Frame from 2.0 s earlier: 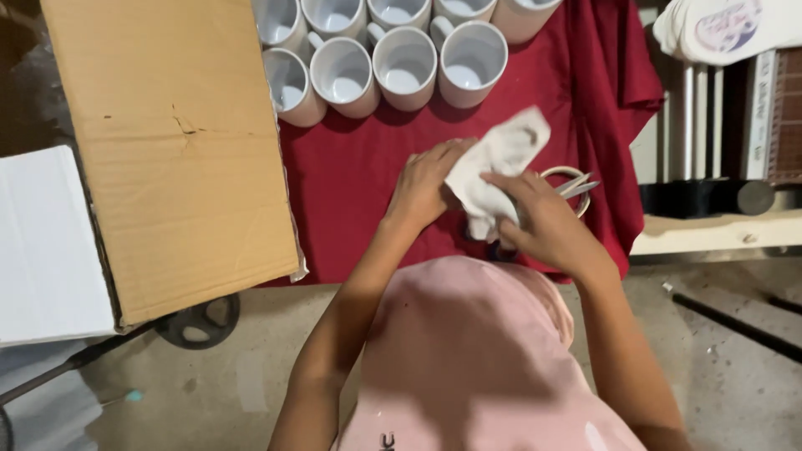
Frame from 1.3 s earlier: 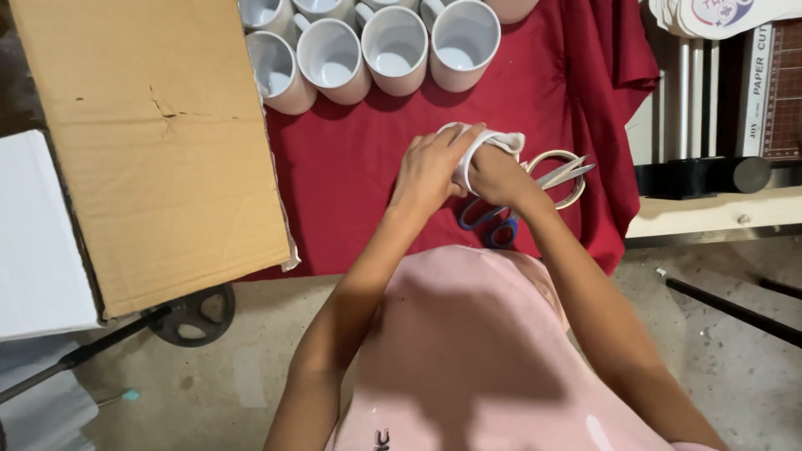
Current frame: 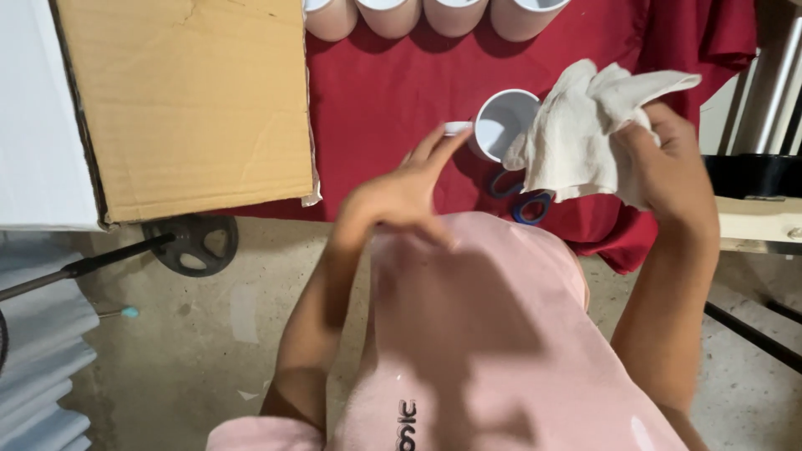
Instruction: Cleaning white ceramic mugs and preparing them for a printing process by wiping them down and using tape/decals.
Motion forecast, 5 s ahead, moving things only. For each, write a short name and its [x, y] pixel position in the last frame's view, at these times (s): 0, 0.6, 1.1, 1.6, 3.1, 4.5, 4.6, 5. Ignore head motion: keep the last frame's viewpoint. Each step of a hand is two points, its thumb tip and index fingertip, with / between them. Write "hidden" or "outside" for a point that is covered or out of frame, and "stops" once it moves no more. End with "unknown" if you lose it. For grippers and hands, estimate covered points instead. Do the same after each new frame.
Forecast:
white ceramic mug: [506, 127] [506, 127] [513, 142] [514, 160] [538, 158] [496, 143] [481, 144] [504, 197]
off-white wiping cloth: [589, 132] [590, 127] [618, 122] [593, 148] [661, 170] [596, 186] [585, 192] [600, 149]
left hand: [458, 243]/[467, 112] [521, 192]/[496, 91] [501, 160]/[485, 101] [482, 158]/[508, 135] [496, 200]/[516, 132] [425, 144]/[468, 70] [418, 136]/[473, 90] [454, 180]/[482, 38]
right hand: [625, 125]/[613, 123] [624, 113]/[607, 104] [655, 114]/[638, 100] [602, 166]/[612, 97] [567, 173]/[565, 143] [580, 201]/[577, 174] [579, 205]/[573, 177] [589, 209]/[556, 170]

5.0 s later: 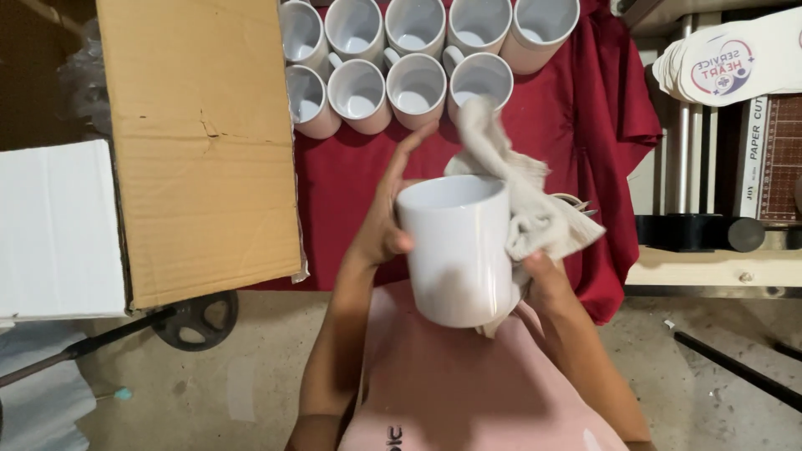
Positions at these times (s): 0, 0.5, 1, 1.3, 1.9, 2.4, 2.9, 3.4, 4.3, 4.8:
white ceramic mug: [459, 251] [451, 207] [435, 222] [418, 213] [448, 208] [454, 203] [447, 203] [417, 187] [405, 187] [415, 154]
off-white wiping cloth: [529, 207] [521, 217] [490, 238] [519, 248] [625, 234] stops
oval printed logo decal: hidden hidden hidden [787, 59] [787, 59] [787, 59] [801, 42] [596, 149] [529, 164] [506, 156]
roll of masking tape: hidden [562, 222] [562, 222] [562, 222] [562, 222] [562, 222] [562, 222] [562, 222] [562, 222] [552, 201]
left hand: [402, 243]/[426, 125] [461, 210]/[437, 161] [453, 236]/[428, 180] [419, 213]/[401, 189] [444, 240]/[415, 183] [438, 235]/[411, 185] [436, 234]/[405, 185] [423, 221]/[382, 179] [410, 221]/[370, 202] [425, 197]/[415, 186]
right hand: [539, 255]/[512, 221] [513, 236]/[517, 213] [505, 204]/[480, 206] [493, 237]/[502, 219] [610, 210]/[638, 197] [650, 102]/[713, 66] [671, 104]/[679, 97] [499, 213]/[496, 194] [472, 186]/[475, 173] [533, 212]/[553, 191]

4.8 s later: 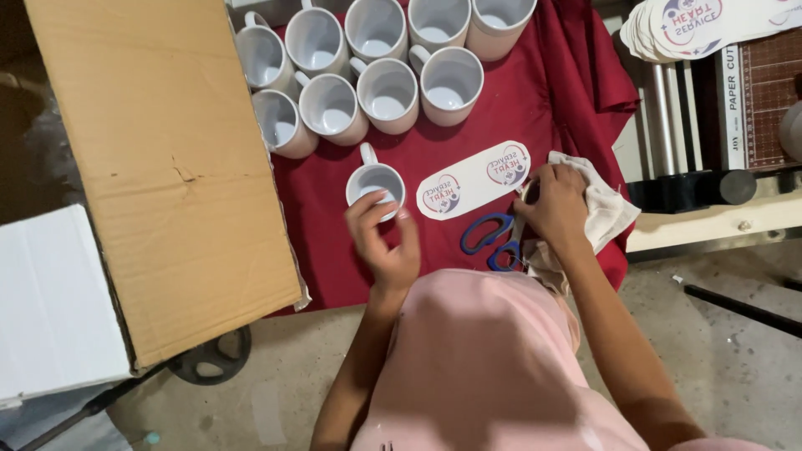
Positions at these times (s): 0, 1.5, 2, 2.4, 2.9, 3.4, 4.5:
roll of masking tape: [531, 194] [504, 203] [488, 255] [478, 259] [459, 238] [443, 239] [448, 257]
left hand: [398, 209]/[386, 201] [527, 227]/[523, 203] [490, 276]/[497, 263] [480, 284]/[486, 271] [488, 294]/[476, 275] [480, 289]/[470, 276] [480, 234]/[478, 240]
right hand: [517, 203]/[535, 178] [554, 178]/[558, 151] [569, 269]/[555, 201] [544, 245]/[546, 191] [539, 223]/[568, 151] [540, 221]/[592, 158] [508, 210]/[533, 151]

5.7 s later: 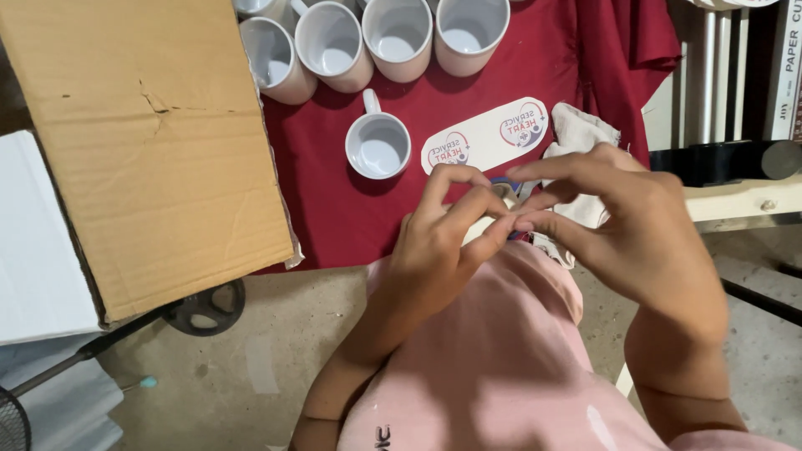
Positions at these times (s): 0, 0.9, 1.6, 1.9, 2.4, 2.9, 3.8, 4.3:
roll of masking tape: [490, 215] [467, 211] [460, 205] [450, 207] [460, 219] [462, 220] stops
blue-handled scissors: [514, 207] [514, 207] [514, 207] [511, 202] [514, 200] [528, 203] [597, 201] [564, 167]
left hand: [507, 224]/[496, 214] [488, 219]/[479, 209] [475, 200]/[467, 193] [449, 187]/[446, 162] [428, 181]/[440, 178] [438, 188]/[459, 177] [455, 193]/[468, 187] [454, 195]/[462, 187]
right hand: [533, 224]/[522, 167] [506, 219]/[500, 197] [581, 129]/[577, 140] [489, 211]/[518, 204] [488, 209]/[527, 169] [493, 215]/[558, 169] [617, 193]/[566, 190] [586, 163]/[560, 146]

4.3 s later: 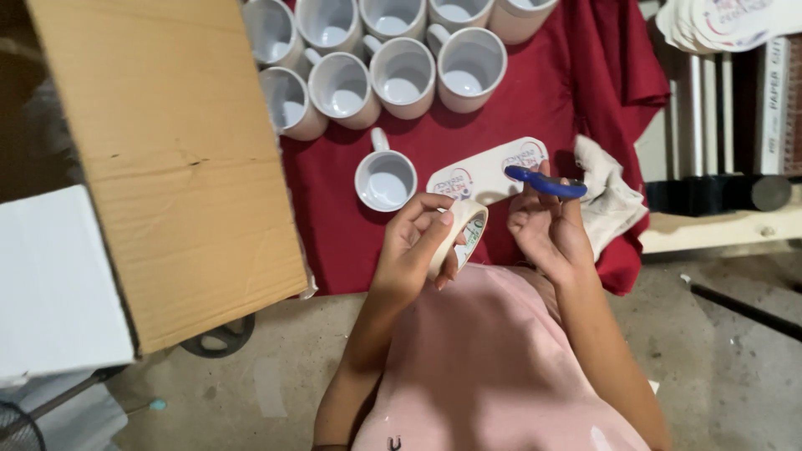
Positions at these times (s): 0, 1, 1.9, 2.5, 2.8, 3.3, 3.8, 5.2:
roll of masking tape: [459, 238] [469, 233] [450, 224] [452, 221] [447, 226] [442, 228] [454, 223] [453, 219]
blue-handled scissors: [546, 187] [537, 267] [538, 263] [539, 263] [533, 264] [543, 259] [536, 265] [535, 264]
left hand: [445, 215]/[453, 208] [463, 257]/[469, 235] [458, 249]/[467, 233] [470, 251]/[470, 235] [471, 245]/[468, 235] [452, 246]/[455, 233] [467, 256]/[464, 236] [469, 252]/[460, 236]
right hand: [572, 182]/[547, 167] [534, 311]/[538, 241] [542, 296]/[548, 238] [541, 287]/[553, 233] [531, 290]/[548, 220] [542, 292]/[552, 215] [541, 298]/[539, 237] [535, 286]/[539, 236]

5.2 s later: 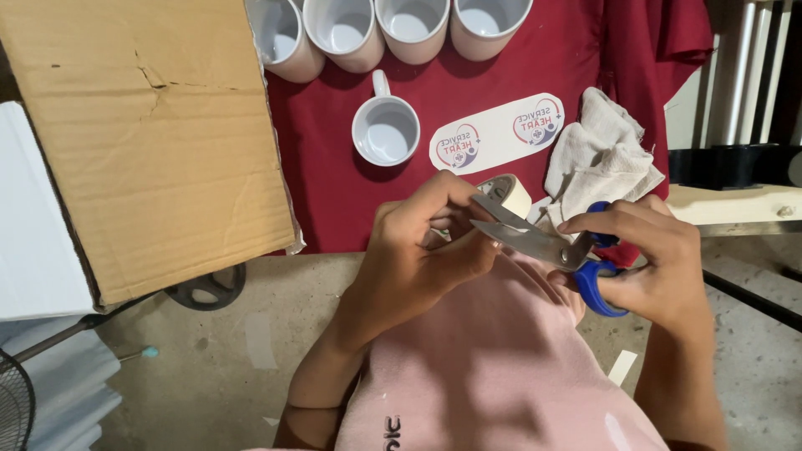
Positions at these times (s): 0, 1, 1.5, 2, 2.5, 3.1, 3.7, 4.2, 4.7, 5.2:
white ceramic mug: [385, 130] [385, 130] [385, 130] [385, 130] [385, 130] [385, 130] [385, 130] [385, 130] [410, 142] [407, 142]
oval printed logo decal: [496, 134] [496, 134] [496, 134] [496, 134] [496, 134] [496, 134] [496, 134] [496, 134] [514, 148] [514, 150]
roll of masking tape: [496, 204] [469, 196] [477, 214] stops
blue-handled scissors: [564, 254] [622, 211] [569, 209] [542, 234] [546, 232] [634, 165] [630, 183] stops
left hand: [503, 241]/[491, 220] [487, 198]/[481, 177] [455, 177]/[456, 134] [497, 204]/[497, 191] [485, 204]/[486, 193] [490, 195]/[485, 185] [489, 210]/[493, 196] [484, 206]/[493, 186] [429, 176]/[365, 125] [402, 154]/[389, 137]
right hand: [558, 276]/[570, 224] [601, 233]/[640, 194] [604, 241]/[606, 193] [569, 268]/[575, 223] [573, 267]/[581, 225] [628, 222]/[660, 188] [578, 208]/[583, 178] [529, 188]/[527, 181] [497, 189]/[527, 121] [496, 194]/[525, 133]

